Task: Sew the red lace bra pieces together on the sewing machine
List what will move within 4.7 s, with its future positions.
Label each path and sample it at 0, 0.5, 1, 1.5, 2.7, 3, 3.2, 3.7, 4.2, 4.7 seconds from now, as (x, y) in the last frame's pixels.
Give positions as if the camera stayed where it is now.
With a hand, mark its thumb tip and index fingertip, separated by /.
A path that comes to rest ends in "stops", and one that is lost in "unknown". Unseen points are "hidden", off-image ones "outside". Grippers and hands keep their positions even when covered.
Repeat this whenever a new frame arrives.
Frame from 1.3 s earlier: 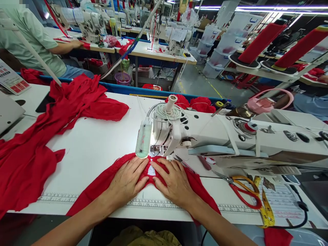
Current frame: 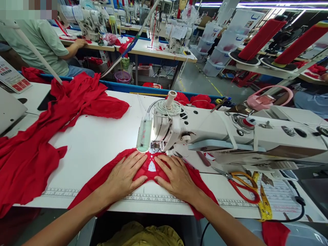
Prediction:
left hand: (146, 176)/(148, 156) (144, 176)/(150, 167) (144, 176)/(146, 157) (144, 177)/(146, 157) (143, 177)/(146, 163) (143, 178)/(149, 169) stops

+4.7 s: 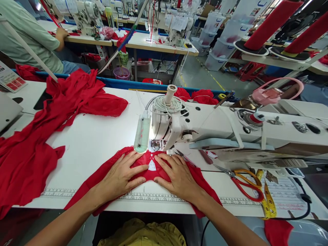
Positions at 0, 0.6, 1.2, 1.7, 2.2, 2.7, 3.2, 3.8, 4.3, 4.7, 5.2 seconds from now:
red lace bra piece: (151, 173) (151, 173) (151, 173) (151, 173) (151, 173) (150, 173) (151, 173) (120, 204) (119, 204) (127, 208) (131, 205)
left hand: (143, 176)/(148, 167) (143, 177)/(149, 168) (143, 176)/(148, 167) (143, 178)/(144, 158) (144, 178)/(145, 158) (143, 178)/(145, 159) (144, 170)/(141, 151) (123, 169)/(119, 173) (103, 164)/(102, 155) (137, 177)/(136, 180) (138, 172)/(134, 179)
right hand: (155, 176)/(154, 157) (155, 176)/(154, 157) (155, 177)/(154, 157) (155, 177)/(154, 157) (155, 176)/(154, 157) (155, 177)/(154, 157) (172, 158)/(170, 154) (147, 175)/(135, 170) (139, 177)/(134, 178) (143, 180)/(138, 171) (151, 168)/(147, 162)

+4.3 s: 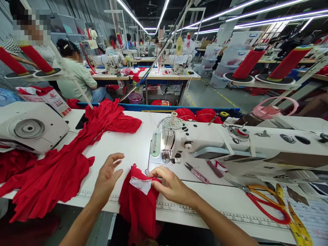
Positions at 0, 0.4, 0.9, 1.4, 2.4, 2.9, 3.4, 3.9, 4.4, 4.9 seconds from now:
red lace bra piece: (139, 202) (146, 205) (149, 202) (149, 202) (149, 204) (149, 204) (149, 207) (149, 208) (151, 199) (148, 196)
pink thread snips: (197, 174) (197, 174) (197, 174) (198, 171) (160, 182) (168, 180) (168, 186) (167, 189) (169, 195) (172, 221)
left hand: (128, 167)/(127, 160) (153, 180)/(152, 184) (154, 175)/(150, 182) (152, 175)/(149, 182) (153, 176)/(151, 181) (154, 178)/(153, 184) (153, 192)/(152, 196) (153, 192)/(150, 199) (150, 195)/(156, 201) (148, 213)/(156, 212)
right hand: (154, 181)/(151, 181) (158, 182)/(153, 175) (164, 174)/(160, 169) (197, 172)/(195, 171) (161, 183)/(164, 188) (165, 181)/(168, 188) (157, 192)/(162, 196) (161, 193)/(171, 195) (170, 196)/(165, 197) (169, 200)/(167, 208)

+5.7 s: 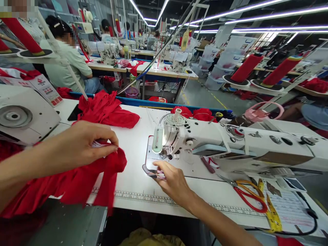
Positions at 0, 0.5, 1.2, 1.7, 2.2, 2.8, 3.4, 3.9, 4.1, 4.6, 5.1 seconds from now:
red lace bra piece: (100, 174) (99, 183) (106, 192) (108, 193) (89, 151) (125, 155) (128, 153) (128, 151) (130, 150) (130, 152) (131, 147)
pink thread snips: (158, 175) (193, 171) stops
left hand: (117, 148)/(115, 149) (130, 165)/(130, 167) (127, 174)/(127, 174) (126, 178)/(127, 178) (115, 167)/(123, 167) (154, 191)/(155, 169) (157, 177)/(157, 163) (159, 178)/(157, 165) (164, 176)/(159, 163) (162, 181)/(159, 166) unknown
right hand: (154, 172)/(151, 165) (155, 170)/(148, 166) (131, 177)/(132, 177) (130, 180)/(133, 180) (121, 154)/(121, 156) (162, 162)/(157, 160) (170, 164)/(165, 166) (164, 170)/(158, 170) (167, 168)/(160, 168) (172, 167)/(158, 155) (174, 165)/(163, 159)

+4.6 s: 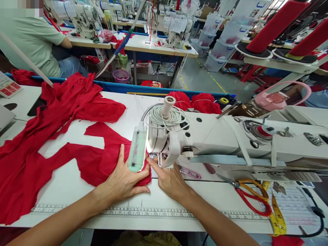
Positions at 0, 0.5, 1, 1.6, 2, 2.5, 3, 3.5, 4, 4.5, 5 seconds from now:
red lace bra piece: (109, 157) (110, 151) (109, 151) (109, 152) (107, 154) (108, 151) (108, 149) (107, 152) stops
right hand: (163, 171)/(146, 157) (166, 169)/(152, 163) (166, 170)/(151, 166) (153, 172)/(148, 169) (156, 175)/(151, 176) (160, 175)/(149, 170) (163, 176)/(150, 168) (154, 167)/(151, 168) (156, 167)/(150, 163) (159, 171)/(150, 169) (158, 175)/(149, 169)

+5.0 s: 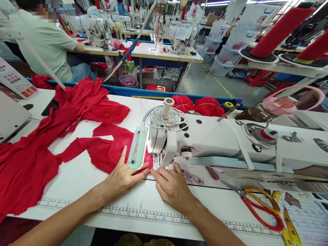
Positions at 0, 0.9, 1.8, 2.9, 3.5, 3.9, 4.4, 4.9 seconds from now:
red lace bra piece: (110, 150) (112, 146) (105, 143) (92, 171) (93, 169) (92, 168) (97, 169) (110, 218)
pink thread snips: (192, 178) (192, 178) (192, 178) (149, 185) (156, 180) (146, 180) (182, 174) (182, 174)
left hand: (138, 173)/(150, 171) (134, 166)/(152, 163) (135, 154)/(137, 152) (120, 183)/(125, 180) (120, 182)/(125, 180) (120, 182)/(125, 180) (113, 183)/(120, 182) (84, 191)/(95, 182)
right hand: (158, 177)/(149, 170) (161, 171)/(151, 160) (163, 169)/(154, 162) (147, 191)/(152, 191) (152, 181)/(157, 189) (144, 180)/(148, 189) (158, 194)/(156, 195) (148, 215)/(142, 214)

